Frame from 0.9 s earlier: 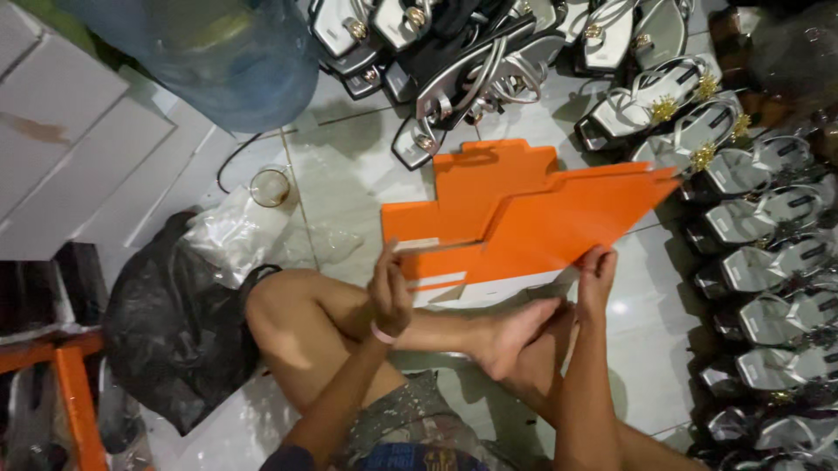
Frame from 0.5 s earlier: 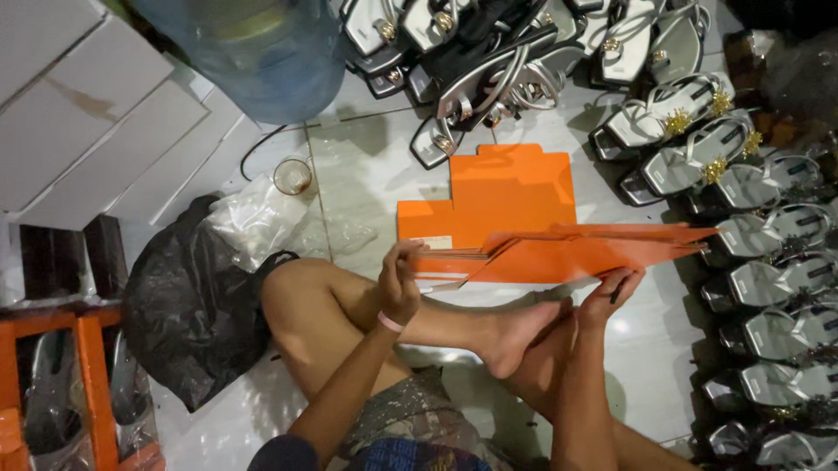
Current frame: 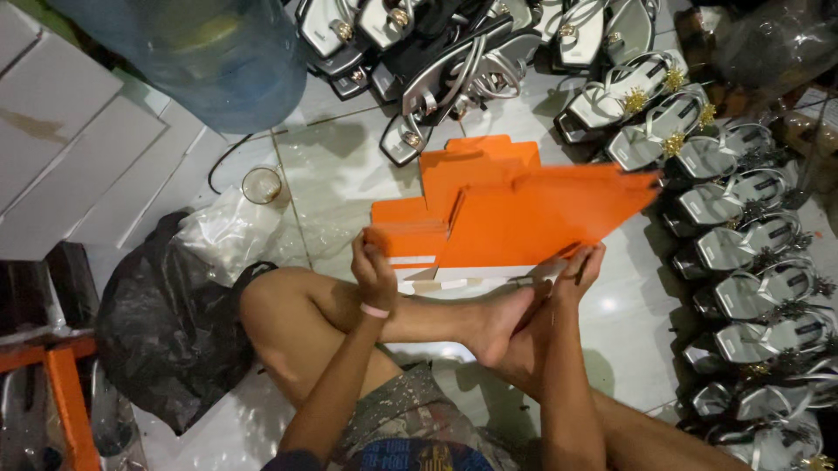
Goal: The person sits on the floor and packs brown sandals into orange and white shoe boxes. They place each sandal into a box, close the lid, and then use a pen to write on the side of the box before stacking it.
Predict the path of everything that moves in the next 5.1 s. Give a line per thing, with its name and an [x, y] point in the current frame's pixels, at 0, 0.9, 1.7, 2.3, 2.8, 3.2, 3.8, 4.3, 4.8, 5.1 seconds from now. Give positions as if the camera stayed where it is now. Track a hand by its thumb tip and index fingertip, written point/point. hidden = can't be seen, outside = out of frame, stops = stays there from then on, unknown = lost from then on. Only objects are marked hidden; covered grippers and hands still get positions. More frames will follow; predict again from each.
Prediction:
bundle of flat orange shoe boxes: [517, 225] [432, 248] [224, 468] [225, 418] hidden hidden hidden hidden hidden hidden
stack of flat orange and white shoe boxes: [471, 173] [471, 173] [471, 173] [471, 173] [471, 173] [482, 205] [476, 205] [491, 207] [499, 223] [491, 218]
black pen: [581, 268] hidden [550, 241] [562, 239] [550, 241] [546, 246] [549, 247] [546, 245] [539, 249] [531, 248]
left hand: [369, 239]/[372, 224] [293, 338]/[280, 320] [525, 317]/[523, 286] [544, 321]/[542, 291] [299, 314]/[257, 299] [390, 234]/[359, 208] [367, 216]/[380, 219] [446, 235]/[456, 242] [577, 292]/[595, 317] [558, 297]/[584, 320]
right hand: [591, 233]/[583, 232] [532, 234]/[533, 258] [517, 226]/[541, 228] [535, 226]/[564, 220] [530, 230]/[547, 220] [530, 234]/[542, 227] [541, 230]/[547, 233] [540, 224]/[557, 223] [531, 233]/[548, 229] [524, 235]/[545, 228]

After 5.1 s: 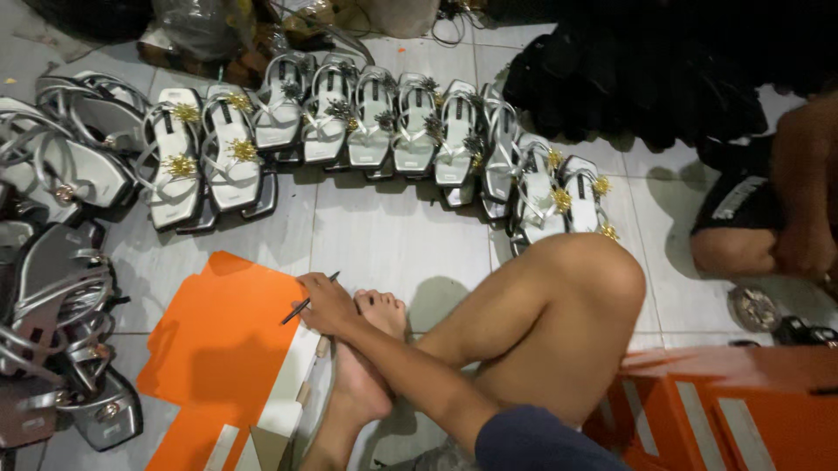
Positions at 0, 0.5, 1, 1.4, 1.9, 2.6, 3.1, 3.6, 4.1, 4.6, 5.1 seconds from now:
stack of flat orange and white shoe boxes: [229, 373] [252, 364] [246, 345] [244, 347] [236, 347] stops
black pen: [310, 298] [322, 282] [319, 286] [334, 260] [341, 281] stops
left hand: [350, 317]/[379, 301] outside [221, 444]/outside [236, 441]/[189, 459] [340, 308]/[372, 313] [345, 305]/[367, 295] [348, 304]/[377, 294] [353, 309]/[375, 302] [288, 381]/[275, 380] [268, 429]/[243, 430] outside
right hand: [292, 303]/[296, 276] [293, 287]/[300, 261] [294, 296]/[296, 270] [327, 263]/[323, 248] [469, 336]/[456, 311] [385, 338]/[387, 346] [387, 330]/[388, 343] [484, 230]/[486, 224] [596, 202]/[579, 203] [724, 199]/[690, 181] unknown

